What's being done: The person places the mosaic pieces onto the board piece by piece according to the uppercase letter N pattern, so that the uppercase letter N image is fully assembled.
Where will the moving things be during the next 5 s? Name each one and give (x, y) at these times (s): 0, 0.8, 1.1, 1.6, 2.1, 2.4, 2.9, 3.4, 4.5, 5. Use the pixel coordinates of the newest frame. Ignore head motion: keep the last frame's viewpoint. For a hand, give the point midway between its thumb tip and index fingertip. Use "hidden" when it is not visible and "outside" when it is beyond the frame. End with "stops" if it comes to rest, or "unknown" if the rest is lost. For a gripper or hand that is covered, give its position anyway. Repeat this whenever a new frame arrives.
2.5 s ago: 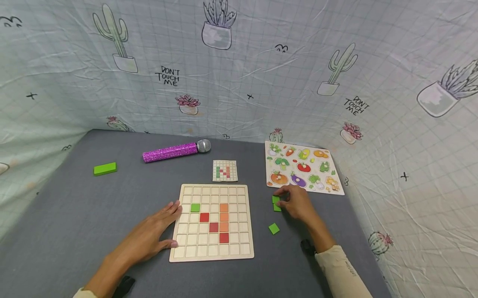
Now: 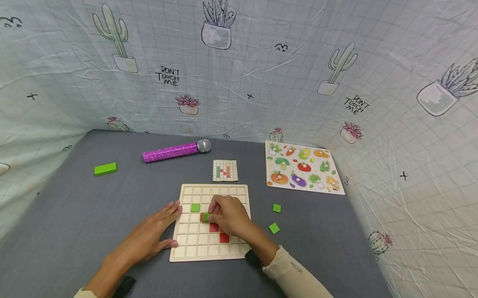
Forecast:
green square mosaic tile: (206, 217) (194, 217) stops
green square mosaic tile: (276, 208) (276, 208) (276, 208) (276, 208) (276, 208) (276, 208) (276, 208) (276, 208) (275, 209) (262, 210)
right hand: (207, 217) (194, 216) (194, 216) (194, 212) (195, 211) (200, 211) (227, 206) (258, 204) (271, 210) (263, 211)

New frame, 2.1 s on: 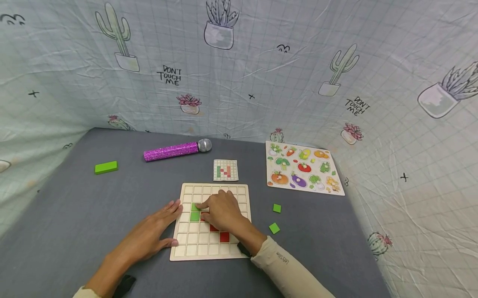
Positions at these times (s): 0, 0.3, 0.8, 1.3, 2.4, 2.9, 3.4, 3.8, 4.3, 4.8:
green square mosaic tile: (277, 208) (277, 208) (277, 208) (277, 208) (275, 209) (262, 210) (248, 216) (233, 223) (215, 229) (201, 230)
right hand: (196, 211) (200, 210) (228, 205) (258, 204) (272, 210) (263, 211) (248, 216) (234, 223) (216, 229) (202, 230)

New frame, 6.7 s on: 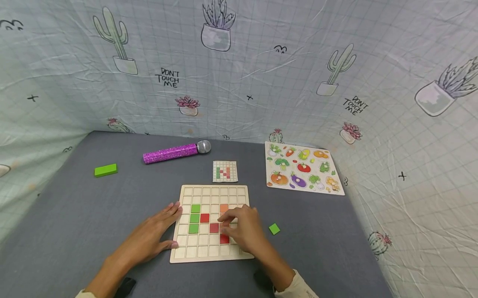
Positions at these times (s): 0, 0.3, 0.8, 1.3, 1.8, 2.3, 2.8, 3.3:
green square mosaic tile: (274, 228) (274, 228) (274, 228) (274, 228) (272, 229) (270, 231) (253, 229) (233, 233)
right hand: (218, 227) (233, 227) (259, 227) (275, 228) (272, 231) (271, 232) (253, 229) (235, 232)

